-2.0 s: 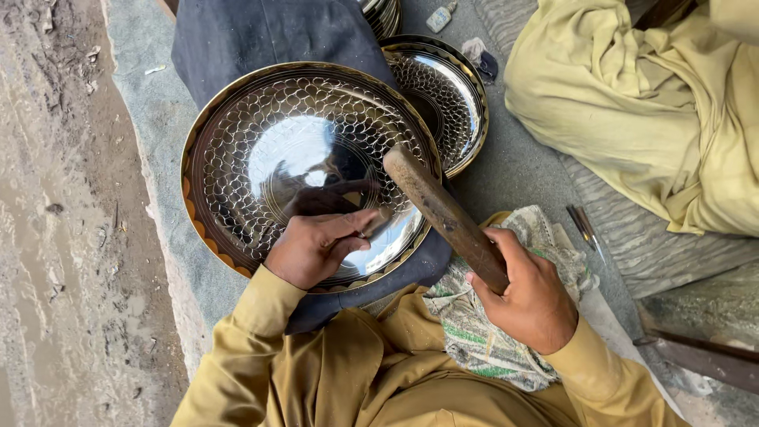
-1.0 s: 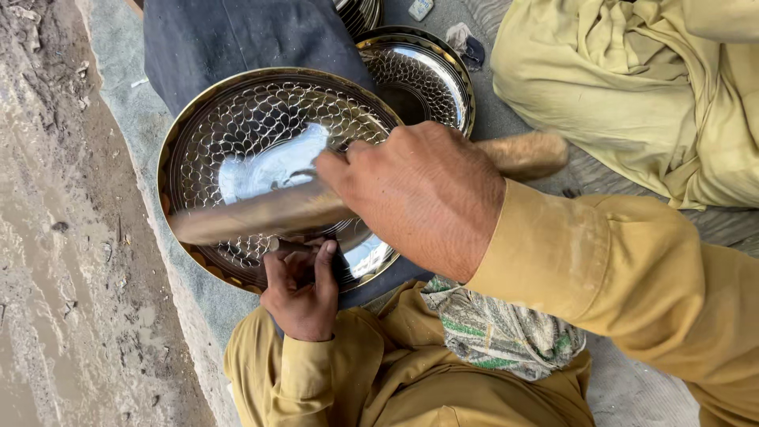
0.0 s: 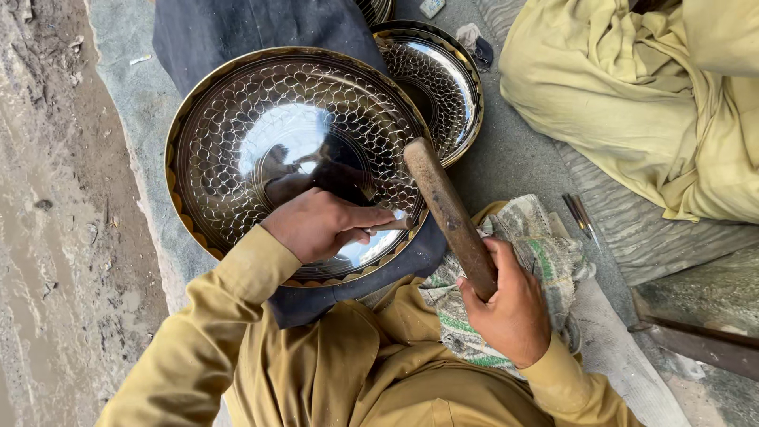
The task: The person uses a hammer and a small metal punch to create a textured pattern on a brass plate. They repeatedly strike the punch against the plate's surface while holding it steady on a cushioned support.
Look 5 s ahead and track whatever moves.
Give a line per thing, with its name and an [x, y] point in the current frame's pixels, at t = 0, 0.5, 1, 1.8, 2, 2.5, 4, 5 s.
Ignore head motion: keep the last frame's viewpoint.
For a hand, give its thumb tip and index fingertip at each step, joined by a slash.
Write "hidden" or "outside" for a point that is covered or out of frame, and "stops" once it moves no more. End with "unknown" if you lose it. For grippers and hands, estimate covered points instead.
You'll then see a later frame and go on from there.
wooden mallet stick: [457, 229] [474, 216] [425, 190] [347, 172] [373, 168] [393, 138] [436, 197] [349, 151]
small metal punch: [385, 224] [360, 217] [305, 229] [288, 228] [293, 228] [319, 206] [340, 218] [290, 232]
large patterned brass plate: [299, 166] [299, 160] [299, 153] [290, 152] [287, 154] [299, 153] [297, 153] [287, 155]
left hand: [370, 239]/[399, 212] [360, 231]/[373, 201] [329, 228]/[302, 214] [324, 227]/[292, 216] [328, 226]/[304, 218] [342, 218]/[326, 203] [346, 229]/[342, 202] [330, 229]/[304, 222]
right hand: [462, 277]/[482, 243] [463, 270]/[470, 233] [412, 185]/[398, 161] [343, 184]/[353, 145] [367, 198]/[385, 168] [471, 165]/[457, 134] [475, 238]/[467, 207] [338, 157]/[336, 120]

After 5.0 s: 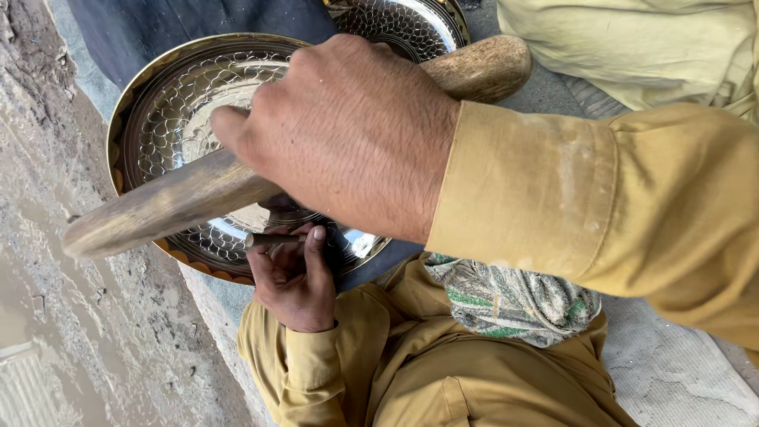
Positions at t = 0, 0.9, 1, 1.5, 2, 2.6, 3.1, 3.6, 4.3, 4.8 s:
wooden mallet stick: [302, 152] [445, 213] [456, 205] [445, 198] [424, 234] [406, 180] [362, 161] [449, 219] [319, 141] [465, 176]
small metal punch: [274, 241] [355, 216] [364, 211] [364, 213] [364, 225] [289, 233] [290, 228] [354, 211] [287, 227] [323, 217]
large patterned brass plate: [255, 159] [269, 152] [268, 153] [270, 158] [278, 158] [264, 152] [265, 160] [267, 150] [263, 157] [268, 153]
left hand: [316, 230]/[287, 227] [354, 231]/[353, 200] [357, 235]/[365, 205] [350, 237]/[371, 202] [341, 238]/[367, 207] [310, 232]/[286, 219] [322, 229]/[309, 218] [354, 227]/[359, 194] [324, 227]/[299, 227] [343, 225]/[332, 212]
right hand: [292, 161]/[280, 120] [481, 243]/[479, 207] [474, 260]/[479, 232] [455, 257]/[470, 222] [456, 262]/[463, 232] [396, 179]/[364, 155] [346, 155]/[310, 121] [491, 247]/[486, 203] [405, 149]/[364, 115] [479, 182]/[444, 152]

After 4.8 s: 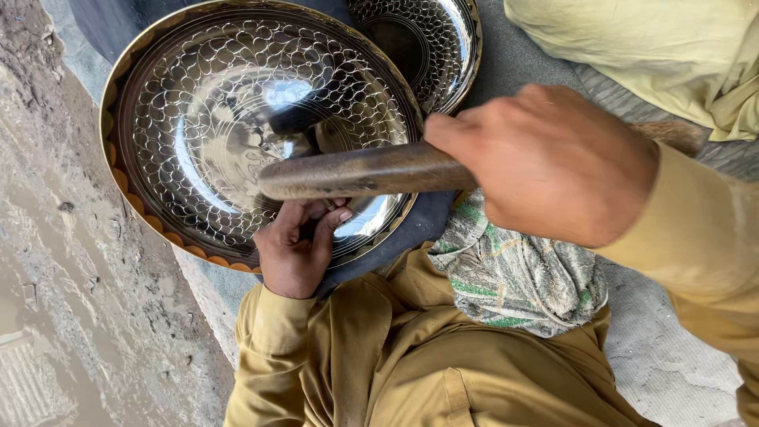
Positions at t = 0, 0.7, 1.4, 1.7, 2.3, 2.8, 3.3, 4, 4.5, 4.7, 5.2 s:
wooden mallet stick: [468, 163] [429, 221] [462, 163] [383, 78] [453, 181] [375, 147] [429, 137] [461, 185] [469, 195] [462, 177] [411, 169]
small metal punch: [320, 204] [380, 220] [307, 183] [239, 225] [371, 192] [307, 190] [291, 218] [349, 184] [388, 201] [369, 191] [304, 203]
left hand: [340, 212]/[329, 199] [366, 231]/[398, 209] [316, 204]/[322, 179] [260, 209]/[239, 190] [356, 216]/[371, 179] [331, 209]/[315, 187] [329, 213]/[300, 211] [359, 212]/[363, 171] [366, 219]/[394, 188] [355, 214]/[374, 179] [324, 206]/[307, 188]
right hand: [483, 169]/[448, 136] [448, 257]/[467, 236] [451, 221]/[474, 201] [401, 166]/[416, 120] [478, 224]/[487, 183] [453, 180]/[428, 142] [407, 146]/[383, 117] [471, 243]/[485, 205] [462, 254]/[477, 215] [470, 241]/[476, 202] [470, 176]/[436, 140]

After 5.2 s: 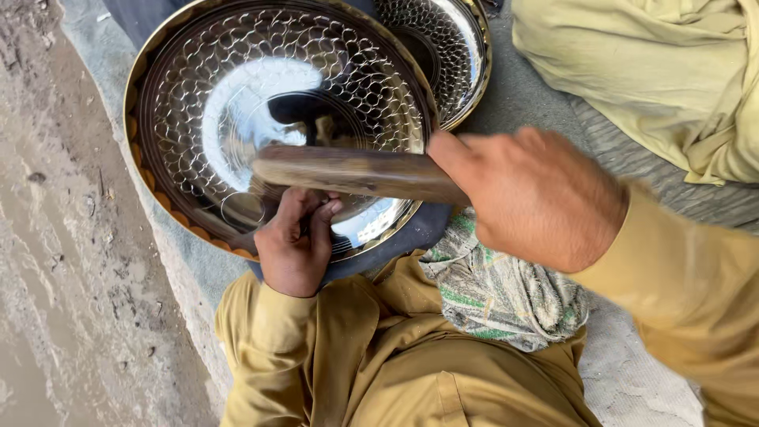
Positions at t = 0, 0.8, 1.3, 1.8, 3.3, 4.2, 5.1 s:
wooden mallet stick: [421, 178] [365, 147] [446, 165] [440, 199] [393, 135] [390, 135] [463, 221]
small metal punch: [311, 199] [285, 214] [317, 202] [371, 189] [291, 220] [304, 200] [387, 220]
left hand: [329, 205]/[316, 185] [325, 208]/[294, 201] [338, 202]/[327, 191] [361, 208]/[366, 175] [323, 217]/[298, 216] [338, 210]/[318, 192] [356, 228]/[394, 206]
right hand: [475, 191]/[448, 153] [356, 155]/[353, 116] [484, 183]/[463, 147] [473, 241]/[481, 208] [344, 162]/[343, 137] [436, 146]/[404, 120] [451, 263]/[470, 242]

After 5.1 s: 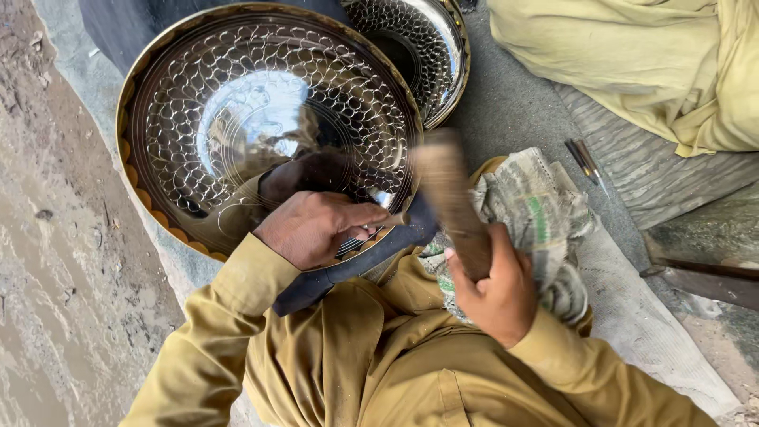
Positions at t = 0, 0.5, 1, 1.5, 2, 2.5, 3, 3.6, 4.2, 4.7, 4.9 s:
wooden mallet stick: [458, 216] [442, 196] [427, 212] [383, 161] [353, 140] [409, 151] [448, 137] [449, 200] [454, 202] [567, 220] [545, 209]
small metal punch: [382, 221] [376, 205] [364, 198] [293, 203] [262, 230] [288, 211] [308, 212] [374, 195] [384, 208] [232, 179] [210, 206]
left hand: [352, 231]/[388, 207] [356, 226]/[382, 192] [340, 222]/[366, 194] [316, 216]/[300, 201] [299, 226]/[275, 215] [327, 212]/[301, 206] [333, 212]/[310, 206] [367, 216]/[376, 189] [366, 227]/[399, 200] [276, 203]/[263, 188] [253, 229]/[220, 194]
right hand: [450, 259]/[466, 236] [447, 254]/[463, 219] [452, 257]/[460, 222] [439, 173]/[411, 146] [310, 132]/[278, 108] [441, 158]/[419, 121] [405, 140]/[384, 120] [482, 237]/[487, 210] [457, 254]/[476, 235] [476, 264]/[493, 235] [478, 262]/[493, 230]

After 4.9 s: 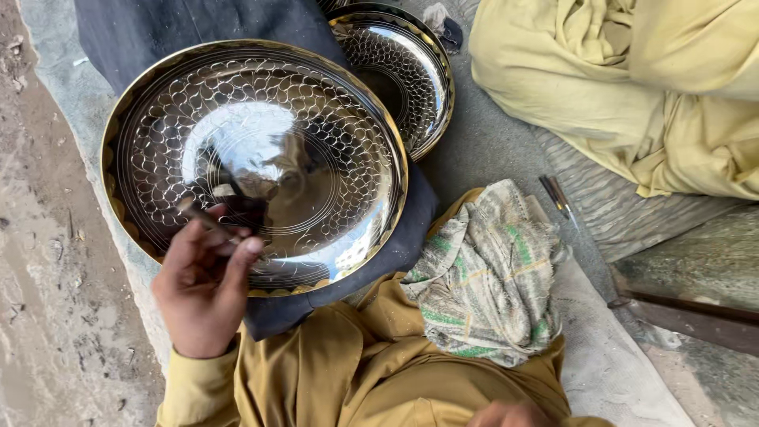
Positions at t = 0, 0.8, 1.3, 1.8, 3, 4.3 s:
wooden mallet stick: [534, 233] [443, 183] [430, 195] [459, 210] [372, 170] [444, 205]
small metal punch: [211, 222] [339, 195] [343, 199] [370, 205] [310, 207] [332, 204]
large patterned brass plate: [255, 167] [270, 162] [274, 156] [268, 157] [277, 160] [270, 163]
left hand: [252, 245]/[222, 211] [345, 208]/[348, 173] [344, 214]/[349, 180] [344, 219]/[374, 189] [328, 209]/[319, 203] [339, 217]/[335, 185]
right hand: [471, 283]/[485, 251] [489, 202]/[480, 167] [487, 221]/[474, 184] [468, 251]/[478, 223] [452, 178]/[433, 155] [449, 264]/[466, 233]

